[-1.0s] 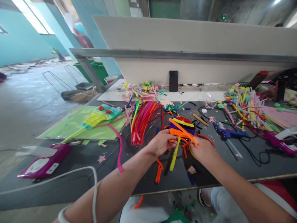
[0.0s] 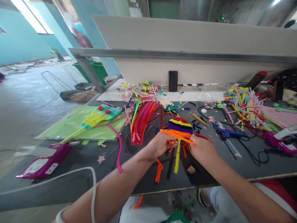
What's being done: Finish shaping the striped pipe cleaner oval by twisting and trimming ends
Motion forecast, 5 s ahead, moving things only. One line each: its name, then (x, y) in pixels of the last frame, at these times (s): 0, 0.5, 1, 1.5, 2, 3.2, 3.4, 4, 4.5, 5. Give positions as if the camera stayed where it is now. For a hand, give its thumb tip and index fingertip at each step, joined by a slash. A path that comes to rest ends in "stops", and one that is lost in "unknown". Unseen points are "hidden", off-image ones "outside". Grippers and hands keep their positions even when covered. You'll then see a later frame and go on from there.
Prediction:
long orange pipe cleaner: (182, 138) (185, 133) (177, 128) (162, 132) (156, 138) (192, 135) (189, 135) (181, 136) (176, 136) (173, 130)
left hand: (176, 139)/(176, 135) (177, 138)/(178, 134) (179, 139)/(178, 136) (178, 140)/(175, 135) (176, 142)/(176, 135) (172, 132)/(173, 133) (169, 130)/(170, 131) (165, 123)/(166, 122) (171, 124)/(173, 123) (172, 126)/(172, 124)
right hand: (194, 143)/(192, 145) (190, 141)/(187, 138) (185, 137)/(184, 139) (182, 140)/(179, 141) (178, 138)/(176, 137) (194, 132)/(192, 135) (200, 125)/(196, 125) (190, 126)/(188, 123) (182, 125)/(180, 123) (174, 131)/(169, 122)

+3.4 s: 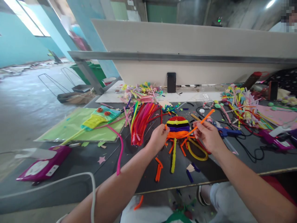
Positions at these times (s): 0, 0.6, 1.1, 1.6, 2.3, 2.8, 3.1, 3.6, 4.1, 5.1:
long orange pipe cleaner: (188, 134) (180, 135) (176, 135) (172, 129) (174, 133) (177, 130) (178, 134) stops
left hand: (169, 129)/(170, 131) (164, 123)/(166, 122) (170, 124)/(172, 122) (171, 125)/(171, 124) (172, 123)/(172, 125) (164, 122)/(163, 123) (163, 123)/(161, 124) (164, 122)/(161, 124) (169, 125)/(165, 127) (165, 126)/(162, 123)
right hand: (198, 124)/(195, 124) (189, 125)/(187, 123) (181, 124)/(179, 123) (173, 131)/(168, 121) (177, 129)/(171, 120) (187, 124)/(185, 129) (191, 124)/(189, 124) (192, 121)/(190, 122) (185, 127)/(183, 132) (191, 134)/(195, 137)

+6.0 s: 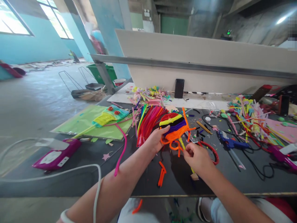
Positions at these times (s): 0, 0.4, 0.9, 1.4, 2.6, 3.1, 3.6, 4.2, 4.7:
striped pipe cleaner oval: (174, 126) (180, 127) (188, 128) (188, 130) (180, 133) (179, 132) stops
long orange pipe cleaner: (178, 136) (184, 145) (190, 146) (192, 150) (191, 142) (186, 141) stops
left hand: (171, 126)/(171, 126) (175, 130)/(176, 124) (176, 130)/(170, 118) (186, 148)/(187, 146) (181, 146)/(183, 145) (180, 147)/(181, 147) (180, 144)/(180, 147) (177, 146)/(179, 148) (180, 147)/(182, 143)
right hand: (185, 151)/(186, 155) (197, 144)/(195, 136) (193, 142)/(194, 140) (192, 142)/(190, 142) (192, 149)/(191, 149) (188, 144)/(186, 145) (187, 142)/(188, 146) (188, 142)/(188, 146) (189, 144)/(188, 143)

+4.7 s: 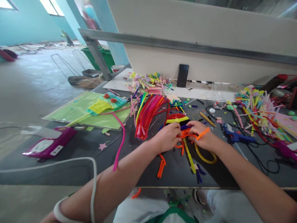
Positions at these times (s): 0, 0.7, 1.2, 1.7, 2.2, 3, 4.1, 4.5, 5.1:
striped pipe cleaner oval: (179, 123) (180, 125) (180, 125) (180, 123) (185, 121) (204, 100) (197, 109) stops
long orange pipe cleaner: (187, 134) (184, 137) (183, 135) (183, 133) (186, 131) (198, 123) (192, 131) stops
left hand: (182, 139)/(184, 135) (169, 138)/(172, 136) (165, 139)/(164, 140) (175, 122)/(170, 123) (173, 122)/(170, 119) (175, 141)/(187, 126) (182, 131)/(183, 126) (179, 131)/(183, 127) (190, 138)/(191, 128)
right hand: (191, 137)/(190, 135) (196, 144)/(190, 138) (195, 130)/(199, 135) (194, 127)/(195, 128) (197, 125)/(199, 121) (217, 121)/(220, 109) (211, 126)/(215, 117) (210, 127)/(214, 115) (209, 126)/(212, 116)

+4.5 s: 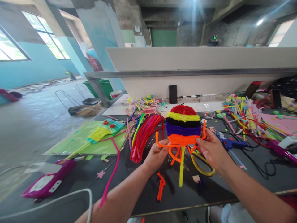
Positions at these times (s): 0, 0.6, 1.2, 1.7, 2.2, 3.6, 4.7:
striped pipe cleaner oval: (183, 125) (182, 125) (177, 127) (176, 127) (179, 128) (177, 130) (175, 131)
long orange pipe cleaner: (182, 145) (181, 143) (177, 143) (176, 143) (177, 144) (176, 144) (170, 145)
left hand: (171, 146)/(175, 143) (181, 152)/(182, 142) (176, 142)/(176, 142) (175, 141)/(176, 141) (175, 143)/(178, 144) stops
right hand: (197, 138)/(198, 128) (196, 138)/(197, 128) (192, 139)/(191, 130) (195, 138)/(196, 135) (193, 140)/(197, 132) (187, 145)/(190, 138) (180, 148)/(177, 148)

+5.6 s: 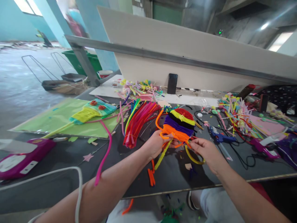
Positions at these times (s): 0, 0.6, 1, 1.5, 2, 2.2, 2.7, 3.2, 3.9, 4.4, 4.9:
striped pipe cleaner oval: (180, 125) (180, 127) (183, 128) (186, 127) (186, 129) (184, 131) (189, 137) (185, 135) (182, 135) (179, 136) (186, 134)
long orange pipe cleaner: (174, 138) (174, 140) (178, 139) (180, 144) (181, 145) (183, 143) (185, 152) (187, 151) (186, 152) (180, 157) (187, 156)
left hand: (176, 137)/(176, 137) (177, 138)/(177, 139) (176, 138)/(178, 140) (183, 144)/(185, 142) (182, 144)/(184, 144) (183, 145)/(185, 146) (181, 150)/(178, 145) (183, 150)/(182, 150) (180, 149)/(182, 151) (181, 145)/(182, 146) (172, 129)/(170, 125)
right hand: (191, 143)/(191, 145) (187, 143)/(189, 146) (190, 146)/(189, 141) (191, 149)/(190, 141) (191, 148)/(192, 143) (192, 144)/(192, 141) (195, 149)/(193, 144) (192, 150)/(190, 145) (191, 147)/(190, 144) (190, 145)/(189, 146) (202, 143)/(201, 144)

